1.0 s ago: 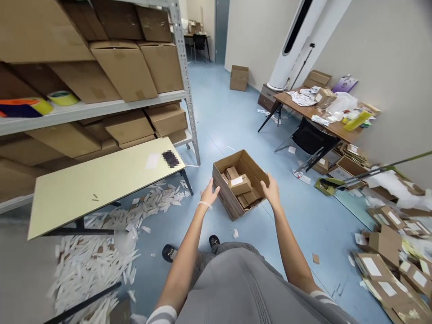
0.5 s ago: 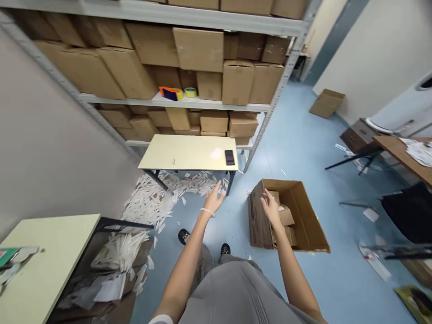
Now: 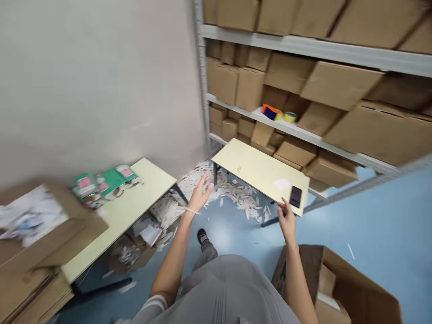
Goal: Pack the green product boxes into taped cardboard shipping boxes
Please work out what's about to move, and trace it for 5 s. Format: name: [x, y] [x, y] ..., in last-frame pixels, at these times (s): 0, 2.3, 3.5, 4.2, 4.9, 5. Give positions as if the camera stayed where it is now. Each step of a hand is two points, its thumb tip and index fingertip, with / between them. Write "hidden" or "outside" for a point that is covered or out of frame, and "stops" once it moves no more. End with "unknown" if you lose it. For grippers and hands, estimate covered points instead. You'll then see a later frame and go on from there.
green product box: [126, 173] [126, 173] [114, 180] [166, 183] [240, 200] [244, 202]
pink bottle with strap: hidden hidden hidden [129, 192] [232, 198] [237, 198]
left hand: [212, 185]/[207, 171] outside outside [122, 201]/[121, 186] [232, 200]/[233, 185] [237, 200]/[240, 186]
right hand: [279, 207]/[282, 198] [63, 205]/[71, 202] [73, 184]/[90, 175] [136, 183]/[144, 182] [240, 194]/[239, 196] [246, 195]/[243, 197]

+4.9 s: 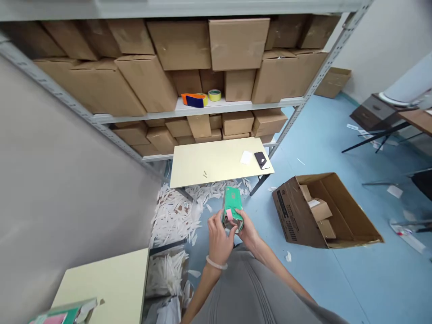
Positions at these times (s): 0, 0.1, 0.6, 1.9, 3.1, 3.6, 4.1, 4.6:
green product box: [233, 206] [237, 202] [229, 156] [217, 157] [215, 150] [223, 140] [224, 136] [225, 135]
pink bottle with strap: [232, 222] [235, 216] [231, 164] hidden [204, 139] [187, 135] [190, 139] [199, 139]
left hand: [233, 226]/[223, 210] [237, 220]/[229, 204] [231, 166]/[230, 155] [215, 162]/[217, 150] [206, 142]/[196, 134] [184, 138]/[170, 134] [184, 139]/[173, 137] [182, 131]/[180, 132]
right hand: [235, 211]/[234, 211] [240, 206]/[238, 208] [233, 162]/[232, 162] [218, 164]/[216, 151] [213, 154]/[212, 144] [222, 145]/[226, 135] [221, 136]/[228, 128] [205, 148]/[205, 143]

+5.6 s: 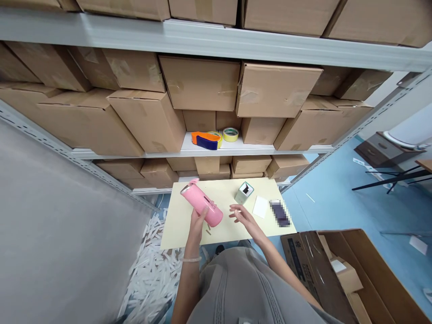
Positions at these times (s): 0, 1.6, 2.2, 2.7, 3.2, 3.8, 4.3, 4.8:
pink bottle with strap: [203, 203] [235, 211] [223, 219] [242, 198] [251, 180] [246, 182] [249, 187] [247, 189]
left hand: [207, 207]/[208, 201] [243, 224]/[236, 213] unknown
right hand: [236, 211]/[230, 208] [236, 216]/[230, 231] [226, 231]/[227, 210] [247, 201]/[252, 193] [250, 178]/[256, 174] [243, 186]/[246, 179] [246, 191]/[248, 184] [246, 189]/[247, 182]

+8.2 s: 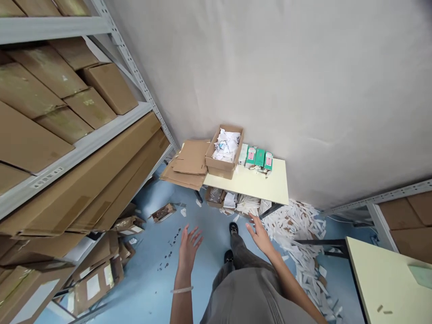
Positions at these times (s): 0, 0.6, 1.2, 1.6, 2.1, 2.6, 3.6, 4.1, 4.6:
small folding cardboard shipping box: [192, 157] [192, 157] [194, 160] [193, 162] [164, 129] [269, 192] outside outside outside
left hand: [187, 229]/[188, 224] [171, 185]/[172, 184] [174, 163]/[172, 163] [175, 162]/[174, 162] [153, 142]/[150, 148] [247, 198]/[241, 201] outside outside outside
right hand: [248, 226]/[248, 214] [204, 179]/[203, 172] [199, 175]/[204, 174] [196, 175]/[199, 176] [187, 182]/[193, 178] [268, 262]/[273, 256] outside outside outside

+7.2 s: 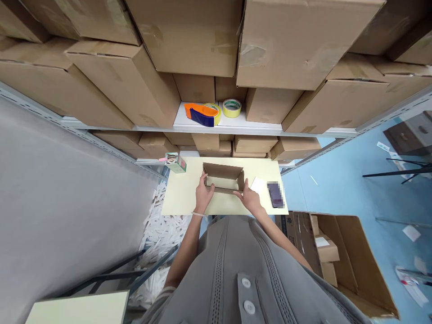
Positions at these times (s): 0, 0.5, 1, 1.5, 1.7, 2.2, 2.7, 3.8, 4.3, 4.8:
left hand: [212, 185]/[208, 174] [214, 184]/[216, 177] [218, 187]/[217, 183] [216, 184]/[212, 181] [216, 182]/[212, 179] [216, 174]/[206, 170] [222, 168]/[226, 157] [232, 174]/[231, 163] [232, 176]/[229, 163] [230, 172]/[229, 163]
right hand: [235, 191]/[247, 180] [235, 189]/[238, 177] [231, 191]/[237, 178] [243, 185]/[239, 184] [243, 184]/[240, 186] [241, 178]/[246, 177] [240, 178]/[241, 178] [238, 178]/[238, 178] [240, 163]/[241, 162] [237, 161]/[237, 163]

